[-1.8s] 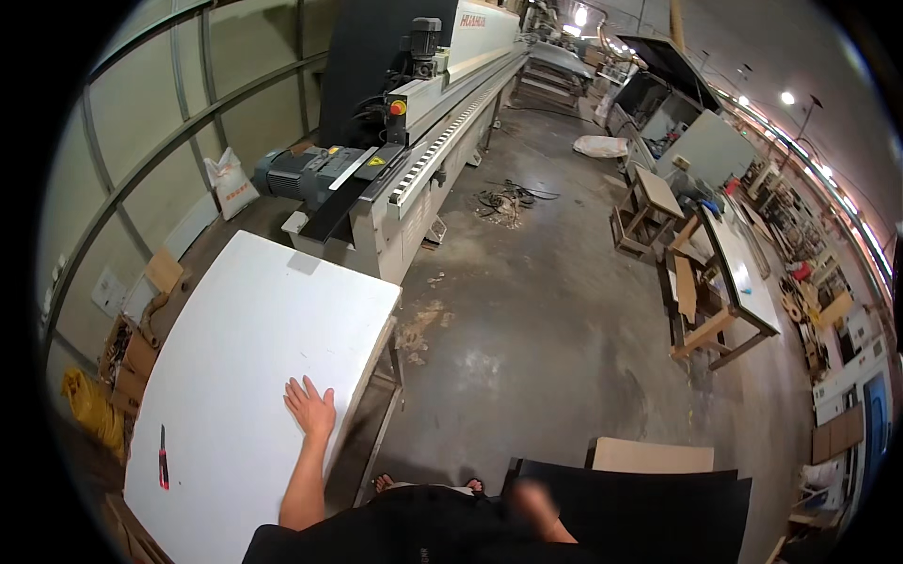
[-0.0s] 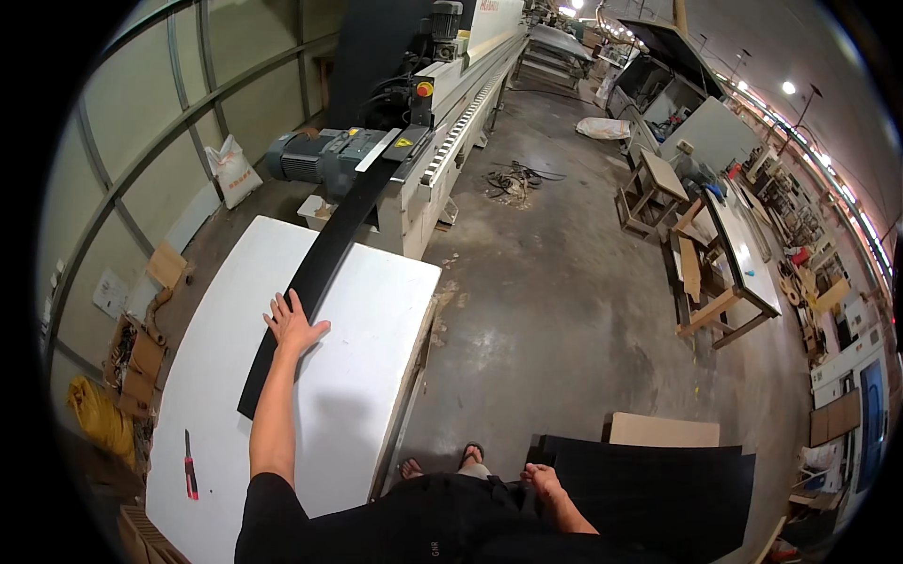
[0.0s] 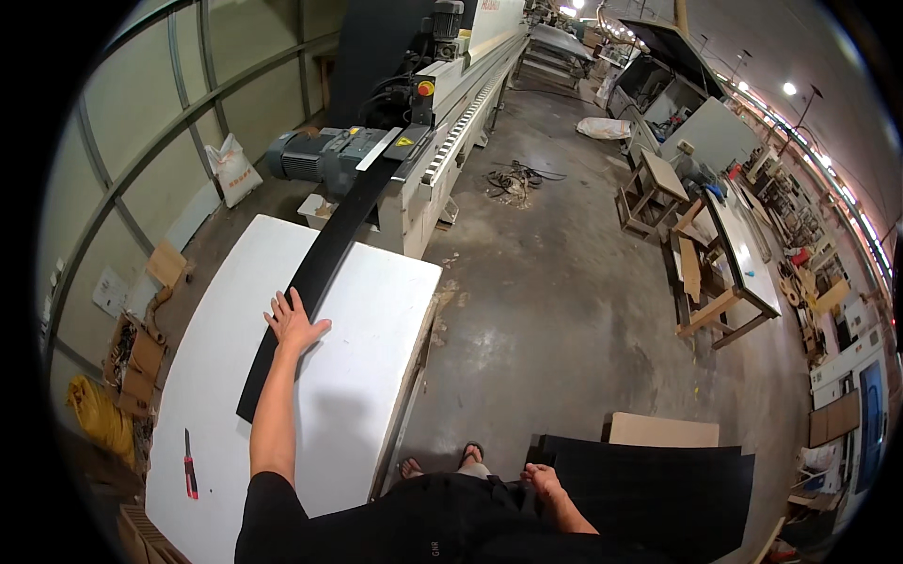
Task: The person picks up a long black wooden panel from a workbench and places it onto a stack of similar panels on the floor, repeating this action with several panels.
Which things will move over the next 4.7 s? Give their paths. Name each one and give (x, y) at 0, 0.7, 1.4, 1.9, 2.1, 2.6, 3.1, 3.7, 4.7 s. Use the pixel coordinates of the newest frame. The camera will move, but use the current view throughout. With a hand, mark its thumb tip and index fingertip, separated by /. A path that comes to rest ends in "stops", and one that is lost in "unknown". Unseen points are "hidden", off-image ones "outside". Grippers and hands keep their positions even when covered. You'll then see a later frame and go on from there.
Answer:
long black wooden panel: (319, 265) (313, 273) (299, 302) (279, 338) (267, 367) (270, 417) (310, 440) (513, 412) (642, 421)
left hand: (326, 327)/(290, 290) (316, 311)/(287, 278) (301, 345)/(278, 304) (274, 409)/(251, 364) (268, 434)/(243, 389) (281, 516)/(247, 473) outside/(254, 546) (276, 458)/(259, 432) (504, 417)/(491, 394)
right hand: (527, 466)/(524, 468) (519, 499)/(516, 504) (525, 498)/(522, 503) (502, 441)/(498, 445) (464, 415)/(460, 420) (327, 374)/(324, 382) (321, 449)/(319, 453) (574, 398)/(560, 389) (604, 452)/(594, 448)

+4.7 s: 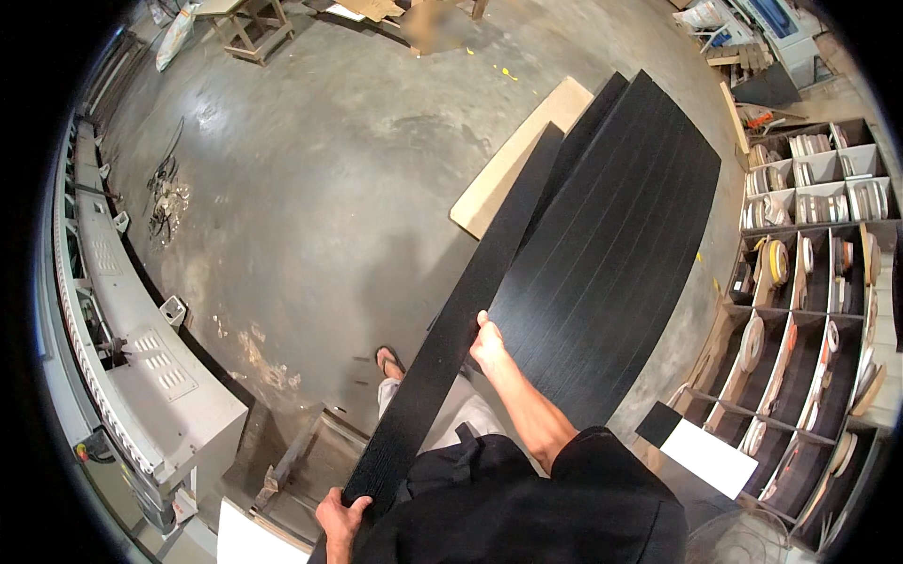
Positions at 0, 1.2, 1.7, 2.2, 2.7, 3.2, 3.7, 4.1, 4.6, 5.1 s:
long black wooden panel: (454, 331) (486, 262) (484, 273) (477, 268) (482, 270) stops
left hand: (370, 501)/(343, 501) (452, 303)/(449, 289) (449, 292)/(442, 284) (435, 337)/(432, 340) (445, 334)/(443, 340) (398, 414)/(392, 401) (381, 395)/(376, 384) (384, 389)/(379, 381) (382, 393)/(375, 389) (383, 408)/(377, 406)
right hand: (481, 308)/(468, 311) (433, 426)/(453, 418) (445, 426)/(462, 419) (456, 423)/(473, 414) (457, 419)/(474, 410) (495, 419)/(502, 423) (593, 427)/(603, 426) (574, 424)/(587, 419) (554, 409)/(566, 401) (529, 405)/(537, 390)

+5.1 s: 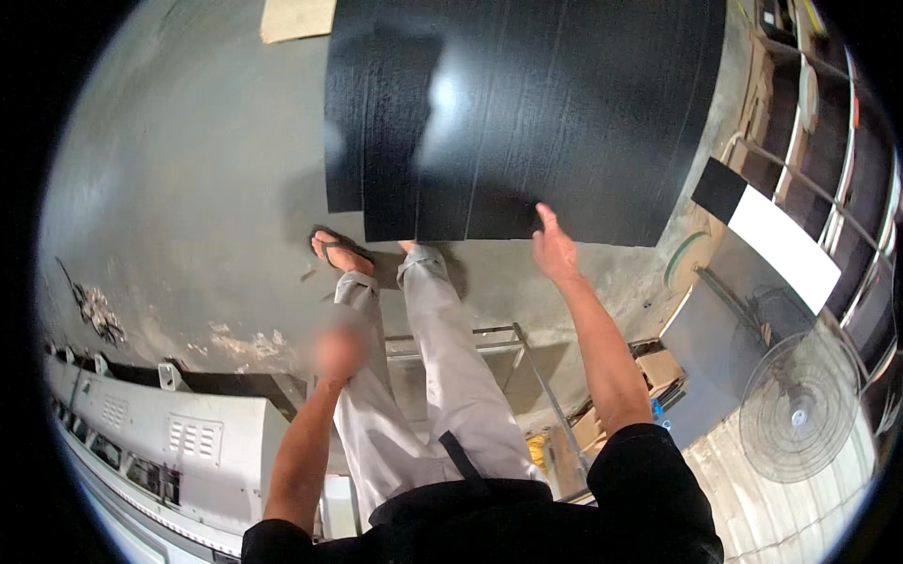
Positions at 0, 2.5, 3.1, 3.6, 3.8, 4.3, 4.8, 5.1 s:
long black wooden panel: hidden (333, 552) (345, 548) (365, 545) (365, 542) (365, 540) (384, 539) (400, 533)
left hand: (352, 333)/(345, 333) (372, 533)/(369, 543) (371, 532)/(369, 542) (387, 531)/(384, 542) (381, 530)/(378, 541) (379, 529)/(375, 539) (405, 527)/(397, 539) (430, 522)/(416, 535)
right hand: (540, 236)/(546, 206) (406, 343)/(406, 341) (444, 362)/(459, 356) (430, 310)/(432, 310) (474, 337)/(473, 332) (522, 387)/(522, 367) (498, 395)/(502, 383) (438, 383)/(436, 367)

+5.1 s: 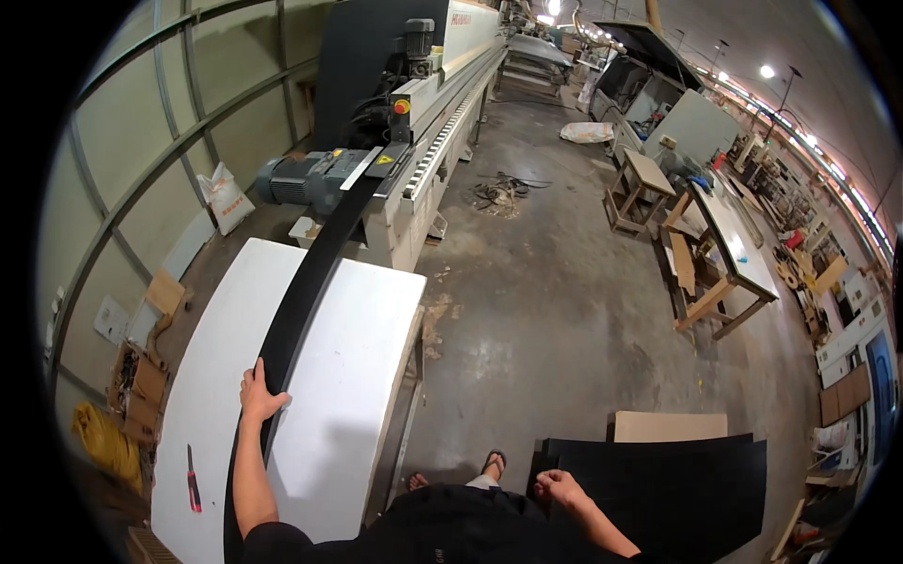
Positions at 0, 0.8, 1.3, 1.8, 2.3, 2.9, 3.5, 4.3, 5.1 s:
long black wooden panel: (281, 350) (265, 395) (260, 400) (383, 393) (587, 406) (656, 386) (616, 395) (624, 407) (613, 402)
left hand: (284, 401)/(256, 360) (296, 534)/(258, 494) outside (292, 538)/(261, 492) (365, 435)/(358, 403) (284, 348)/(265, 308) (448, 384)/(445, 376) (525, 444)/(522, 441) (534, 449)/(530, 448)
right hand: (538, 482)/(537, 482) (358, 392)/(356, 398) (304, 437)/(299, 444) (420, 393)/(405, 394) (550, 412)/(537, 405) (603, 430)/(588, 430) (507, 469)/(504, 477) (494, 483)/(497, 487) (498, 485)/(502, 488)

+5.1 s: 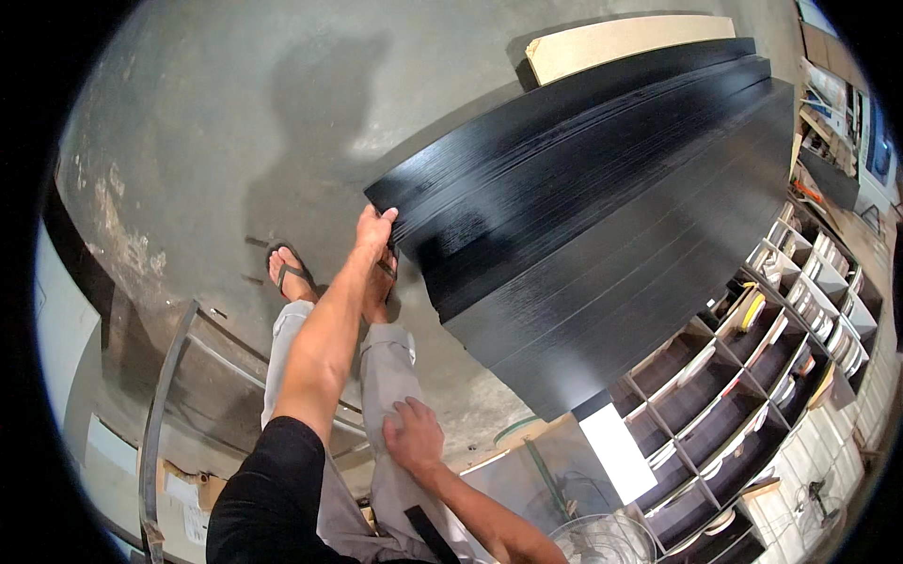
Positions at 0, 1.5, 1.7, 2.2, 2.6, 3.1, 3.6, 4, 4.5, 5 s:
long black wooden panel: (519, 117) (625, 96) stops
left hand: (398, 210)/(391, 204) (381, 374)/(379, 371) (377, 369)/(376, 370) (387, 360)/(384, 358) (300, 417)/(294, 397) unknown
right hand: (390, 421)/(400, 405) (388, 418)/(399, 402) (386, 414)/(398, 401) (395, 397)/(405, 382) (424, 373)/(432, 350) (501, 288)/(507, 287) (469, 364)/(476, 363) (453, 394)/(461, 391) (433, 441)/(438, 440) (460, 424)/(461, 419)

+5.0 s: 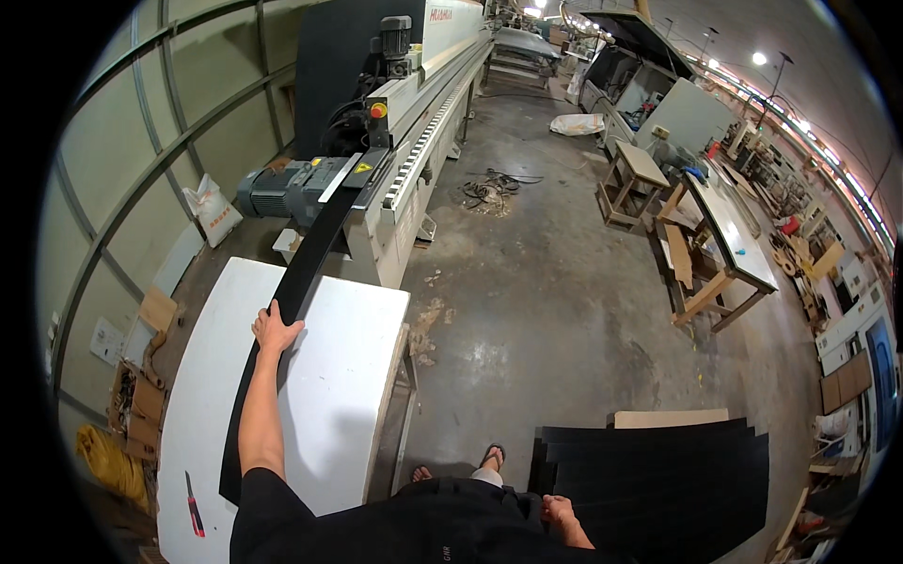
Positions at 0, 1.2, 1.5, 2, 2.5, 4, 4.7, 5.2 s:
long black wooden panel: (292, 292) (269, 347) (259, 375) (250, 425) (301, 433) (571, 429) (593, 419) (568, 428)
left hand: (299, 328)/(271, 302) (283, 373)/(257, 338) (273, 410)/(246, 371) (267, 474)/(237, 434) (331, 562)/(283, 525) (262, 375)/(241, 339) (346, 352)/(322, 335) (424, 390)/(416, 384)
right hand: (544, 497)/(542, 500) (533, 468)/(530, 474) (501, 442)/(500, 445) (419, 416)/(418, 418) (313, 408)/(313, 414) (607, 432)/(590, 426) (608, 440)/(593, 442) (530, 461)/(521, 470)

